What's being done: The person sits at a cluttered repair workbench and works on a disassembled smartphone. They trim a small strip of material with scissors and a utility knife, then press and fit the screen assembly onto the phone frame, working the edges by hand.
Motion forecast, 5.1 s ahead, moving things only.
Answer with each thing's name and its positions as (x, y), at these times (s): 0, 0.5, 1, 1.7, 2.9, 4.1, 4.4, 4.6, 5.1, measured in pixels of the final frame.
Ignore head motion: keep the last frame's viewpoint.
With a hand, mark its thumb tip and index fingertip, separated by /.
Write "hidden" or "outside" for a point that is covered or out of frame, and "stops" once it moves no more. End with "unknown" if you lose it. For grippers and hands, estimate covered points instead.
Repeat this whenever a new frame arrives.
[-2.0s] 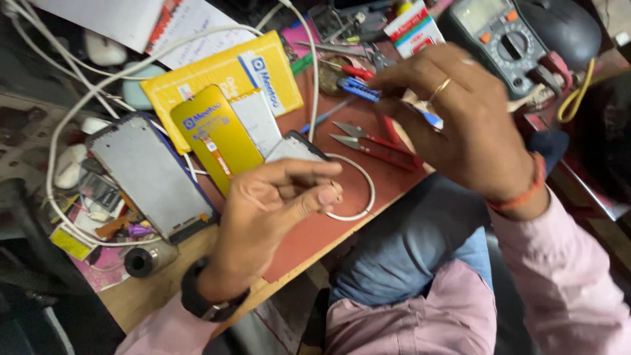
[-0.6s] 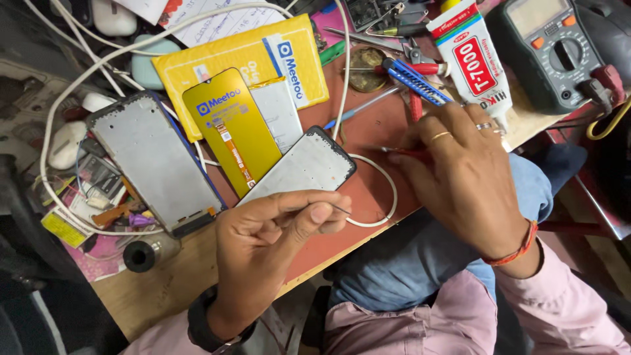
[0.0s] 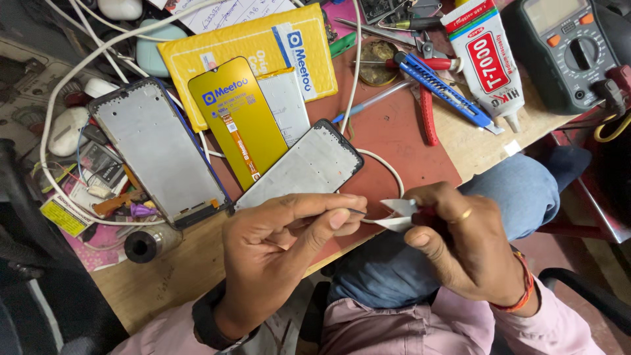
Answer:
red-handled thread snips: (416, 214) (400, 218) (395, 222) (391, 223) (389, 223) (386, 223) stops
tiny thin dark strip: (355, 211) (354, 215) (351, 218) (348, 218) (346, 218) (343, 217) stops
left hand: (336, 218)/(349, 200) (340, 226)/(352, 205) (334, 225)/(346, 205) (333, 225)/(345, 205) (331, 225)/(340, 205) (327, 223)/(338, 205) stops
right hand: (407, 233)/(409, 204) (394, 233)/(399, 215) (385, 236)/(397, 218) (383, 231)/(396, 218) (380, 230)/(391, 221) (376, 231)/(385, 220) stops

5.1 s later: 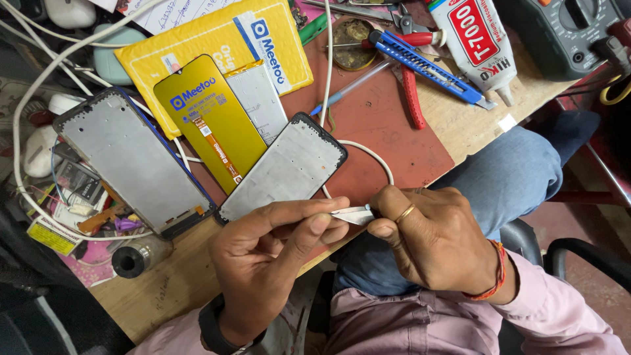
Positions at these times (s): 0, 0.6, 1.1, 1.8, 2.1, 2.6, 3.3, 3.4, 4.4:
red-handled thread snips: (379, 214) (377, 215) (376, 218) (374, 219) (374, 219) (375, 215) (374, 217) (375, 217) (402, 211)
right hand: (369, 223)/(382, 213) (368, 225)/(380, 214) (365, 230)/(378, 217) (366, 226)/(384, 225) (367, 226)/(378, 219) (367, 224)/(383, 220) (368, 227)/(383, 222) (368, 224)/(384, 222) (405, 213)/(405, 223)

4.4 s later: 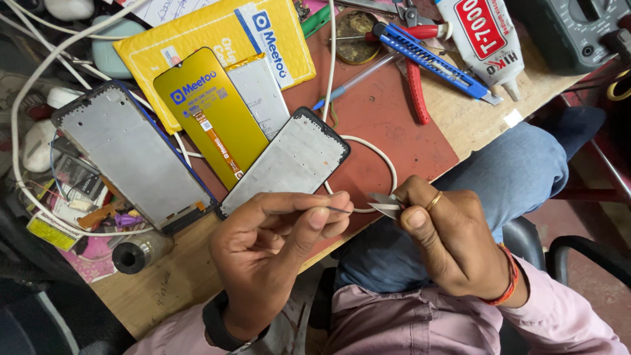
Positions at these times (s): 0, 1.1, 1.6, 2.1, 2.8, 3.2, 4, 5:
red-handled thread snips: (404, 208) (391, 218) (389, 217) (389, 218) (385, 216) (384, 216) (417, 114) (400, 132)
tiny thin dark strip: (338, 209) (342, 213) (340, 214) (340, 215) (337, 212) (336, 212) (335, 204) (358, 213)
left hand: (318, 214)/(319, 198) (322, 219)/(325, 203) (323, 218)/(323, 202) (322, 220)/(324, 203) (319, 216)/(318, 202) (319, 217)/(318, 203) (309, 203)/(318, 193) (339, 215)/(349, 199)
right hand: (408, 209)/(407, 220) (394, 223)/(394, 222) (385, 228)/(395, 218) (384, 226)/(394, 219) (373, 224)/(393, 217) (373, 225)/(390, 219) (408, 126)/(424, 116) (379, 208)/(380, 191)

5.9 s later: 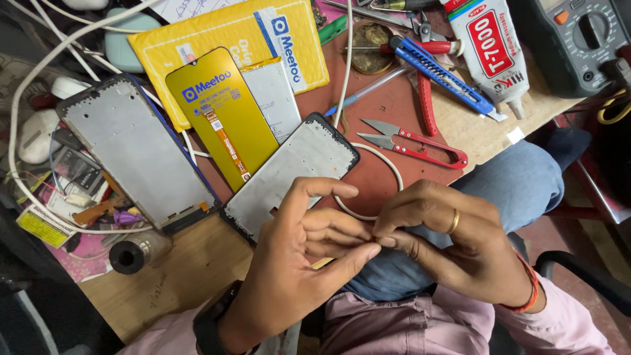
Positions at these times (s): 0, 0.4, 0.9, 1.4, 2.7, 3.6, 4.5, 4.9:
black phone frame with silver plate: (291, 173) (291, 173) (299, 166) (306, 212) (311, 215) (310, 219) (310, 228) (309, 231)
tiny thin dark strip: (373, 238) (366, 222) (367, 163) (350, 172) (339, 173) (336, 177) (338, 191) (338, 193)
left hand: (369, 249)/(354, 190) (357, 231)/(341, 190) (333, 178)/(297, 107) (304, 191)/(292, 157) (316, 196)/(304, 152) (318, 198)/(309, 164) (308, 201)/(299, 180) (308, 204)/(299, 183)
right hand: (388, 238)/(386, 226) (385, 233)/(384, 215) (381, 170)/(391, 162) (360, 176)/(373, 165) (351, 167)/(368, 161) (346, 174)/(366, 162) (347, 196)/(366, 172) (349, 198)/(361, 176)

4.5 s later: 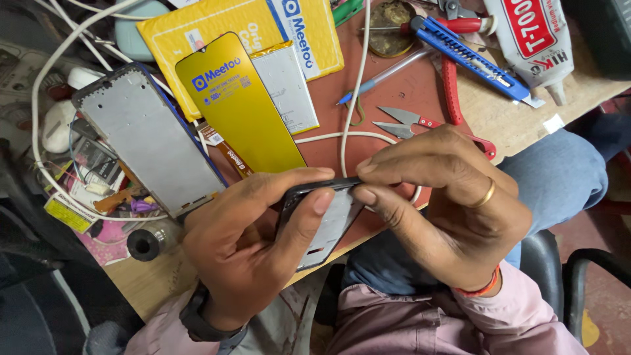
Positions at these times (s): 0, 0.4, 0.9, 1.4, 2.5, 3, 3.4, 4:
black phone frame with silver plate: (320, 221) (321, 223) (322, 227) (322, 229) (325, 237) stops
tiny thin dark strip: (350, 184) (350, 186) (344, 192) stops
right hand: (360, 189)/(380, 165) (362, 191)/(374, 169) (358, 199)/(368, 176) (358, 199)/(367, 179) stops

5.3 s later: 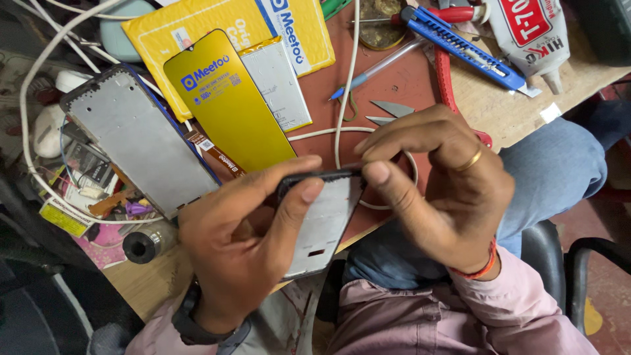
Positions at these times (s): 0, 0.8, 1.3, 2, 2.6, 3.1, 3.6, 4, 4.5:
red-handled thread snips: (412, 114) (412, 114) (412, 114) (425, 131) (377, 234) (360, 227) (355, 226) (355, 226) (357, 220)
black phone frame with silver plate: (317, 223) (293, 208) (295, 185) stops
tiny thin dark strip: (355, 165) (356, 168) (338, 184) (343, 180) (335, 197) stops
left hand: (308, 184)/(303, 164) (297, 155)/(280, 124) (335, 216)/(338, 175) (325, 183)/(330, 168) (314, 206)/(315, 186) (317, 207)/(313, 189) (316, 208)/(310, 193) stops
right hand: (372, 164)/(381, 153) (376, 161)/(382, 149) (374, 213)/(342, 184) (412, 142)/(414, 116) (410, 237)/(369, 251) (390, 229)/(351, 251) (385, 227)/(343, 243) (383, 226)/(348, 246) (383, 226)/(337, 237)

